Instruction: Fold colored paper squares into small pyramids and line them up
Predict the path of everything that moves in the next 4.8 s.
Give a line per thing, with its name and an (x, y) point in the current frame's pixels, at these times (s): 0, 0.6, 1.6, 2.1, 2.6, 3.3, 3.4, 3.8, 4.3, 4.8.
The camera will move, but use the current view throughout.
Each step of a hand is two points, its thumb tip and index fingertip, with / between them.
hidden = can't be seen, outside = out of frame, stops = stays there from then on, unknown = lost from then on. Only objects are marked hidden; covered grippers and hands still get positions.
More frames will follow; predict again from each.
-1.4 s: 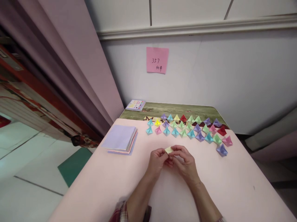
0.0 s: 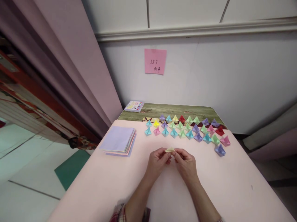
pale yellow paper pyramid: (170, 150) (170, 150) (169, 151) (169, 154) (174, 156) (172, 154) (172, 154) (171, 156) stops
left hand: (171, 153)/(173, 154) (169, 152)/(169, 151) (169, 152)/(165, 148) (169, 152)/(169, 153) (162, 150)/(164, 148) (167, 155)/(170, 155) (169, 156)/(172, 153) (165, 154)/(169, 156) (163, 157)/(169, 158) (167, 155)/(166, 159)
right hand: (172, 153)/(172, 152) (173, 154)/(173, 151) (171, 153)/(172, 150) (172, 153)/(171, 156) (179, 151)/(178, 149) (178, 152)/(176, 153) stops

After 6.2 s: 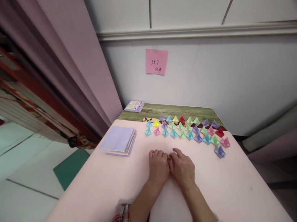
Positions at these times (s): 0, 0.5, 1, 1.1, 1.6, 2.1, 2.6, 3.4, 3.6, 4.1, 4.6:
pale yellow paper pyramid: (169, 158) (169, 159) (169, 159) (169, 158) (172, 159) (172, 159) (165, 138) (155, 116) stops
left hand: (166, 158)/(169, 160) (165, 159)/(169, 159) (165, 159)/(168, 160) (165, 159)/(168, 160) (167, 158)/(169, 159) (169, 154)/(170, 154) (162, 137)/(163, 140) (156, 116)/(153, 114) (154, 112)/(153, 113) (109, 156)/(109, 154) (127, 160)/(123, 144)
right hand: (173, 158)/(171, 158) (174, 159)/(170, 159) (174, 159)/(170, 160) (174, 159)/(170, 160) (185, 150)/(182, 151) (183, 149)/(181, 153) (184, 150)/(180, 153) (182, 147)/(179, 151) (182, 148)/(179, 151) (182, 153)/(180, 155) (191, 182)/(188, 180)

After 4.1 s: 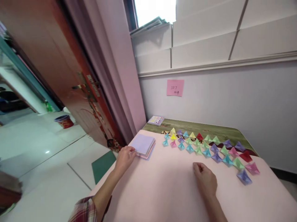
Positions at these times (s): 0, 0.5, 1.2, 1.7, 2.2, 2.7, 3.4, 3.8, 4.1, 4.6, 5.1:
lavender paper square: (142, 144) (142, 144) (143, 144) (180, 160) (188, 178) (188, 179) (188, 182) (190, 184) (193, 166) (179, 165) (180, 166)
left hand: (136, 152)/(136, 151) (147, 160)/(146, 147) (143, 153)/(143, 152) (170, 175)/(175, 174) (173, 185)/(176, 183) (177, 176)/(176, 165) (179, 180)/(183, 180) (180, 179)/(183, 178) (184, 178)/(185, 182) (180, 166)/(182, 165) (182, 170)/(183, 167)
right hand: (196, 164)/(194, 167) (202, 192)/(200, 192) (201, 195)/(199, 196) (204, 194)/(206, 188) (204, 194)/(200, 188) (204, 190)/(209, 181) (191, 186)/(197, 181) (194, 184)/(199, 182) (203, 174)/(207, 170) (192, 178)/(189, 168) (191, 182)/(187, 176)

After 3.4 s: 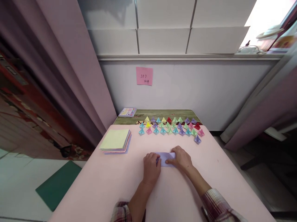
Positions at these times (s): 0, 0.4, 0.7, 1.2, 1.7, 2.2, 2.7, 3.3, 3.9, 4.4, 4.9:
lavender paper square: (166, 159) (167, 159) (168, 144) (157, 147) (158, 148) (159, 148) (161, 148) (162, 151) (164, 148) stops
left hand: (159, 160)/(161, 159) (159, 159)/(161, 157) (163, 156)/(163, 160) (158, 149)/(159, 147) (161, 150)/(160, 148) (157, 148)/(160, 149) (158, 149)/(161, 149) (155, 148)/(156, 149) (160, 150)/(158, 152) (164, 155)/(163, 153) (164, 156)/(164, 157)
right hand: (168, 161)/(172, 155) (170, 159)/(173, 155) (175, 148)/(178, 144) (168, 154)/(166, 147) (168, 158)/(164, 154) (168, 157)/(166, 154) (167, 152)/(166, 153) (169, 151)/(169, 153) (167, 152)/(168, 150) (167, 152)/(169, 150) (165, 154)/(167, 151)

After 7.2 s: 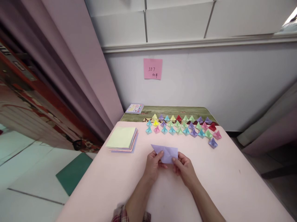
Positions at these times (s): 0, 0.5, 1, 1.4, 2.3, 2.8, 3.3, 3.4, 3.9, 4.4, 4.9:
lavender paper square: (166, 154) (167, 157) (168, 154) (168, 155) (173, 159) (169, 162) (172, 160) stops
left hand: (164, 151)/(166, 152) (168, 156)/(170, 155) (169, 156)/(168, 153) (169, 157)/(167, 152) (172, 162)/(170, 165) (165, 153)/(165, 159) (167, 155)/(170, 158) stops
right hand: (173, 158)/(170, 156) (173, 160)/(171, 155) (174, 156)/(174, 152) (175, 155)/(177, 148) (175, 155)/(175, 159) (172, 158)/(172, 162) (179, 155)/(172, 157) (177, 157)/(173, 158) (175, 159)/(172, 158) stops

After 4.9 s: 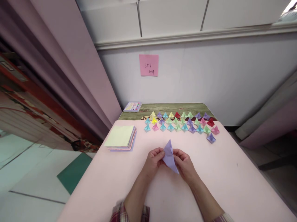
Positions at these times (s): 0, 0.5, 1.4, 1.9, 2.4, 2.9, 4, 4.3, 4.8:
left hand: (166, 152)/(167, 154) (167, 152)/(168, 145) (166, 160)/(169, 148) (167, 159)/(169, 151) (166, 153)/(165, 149) (168, 154)/(170, 152) (171, 161)/(168, 150) (170, 159)/(169, 151) (165, 151)/(164, 148)
right hand: (172, 155)/(170, 153) (172, 156)/(171, 154) (175, 159)/(171, 151) (176, 160)/(171, 154) (174, 158)/(171, 147) (175, 152)/(173, 151) (176, 150)/(174, 151) (175, 150)/(174, 153) (172, 152)/(172, 153)

